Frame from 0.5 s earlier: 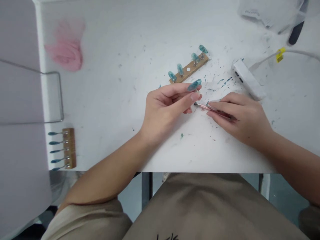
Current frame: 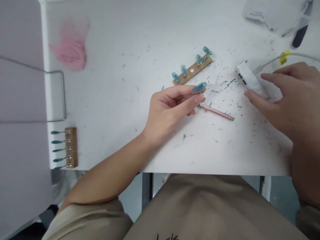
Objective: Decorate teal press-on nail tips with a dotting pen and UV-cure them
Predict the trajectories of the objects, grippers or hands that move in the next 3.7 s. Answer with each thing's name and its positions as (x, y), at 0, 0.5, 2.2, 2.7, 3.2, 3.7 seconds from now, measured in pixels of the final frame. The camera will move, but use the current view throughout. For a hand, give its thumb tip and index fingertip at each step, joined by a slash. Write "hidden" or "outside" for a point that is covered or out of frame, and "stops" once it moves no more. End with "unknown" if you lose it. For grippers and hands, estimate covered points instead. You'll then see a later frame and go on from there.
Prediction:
teal nail tip on a metal holder: (199, 88) (202, 91) (228, 89) stops
white handheld UV lamp: (252, 81) hidden outside outside (310, 65) (313, 70)
left hand: (205, 96)/(200, 94) (208, 101)/(204, 95) (220, 93)/(230, 94) (219, 90)/(227, 92) (219, 91)/(226, 94) (218, 91)/(222, 92)

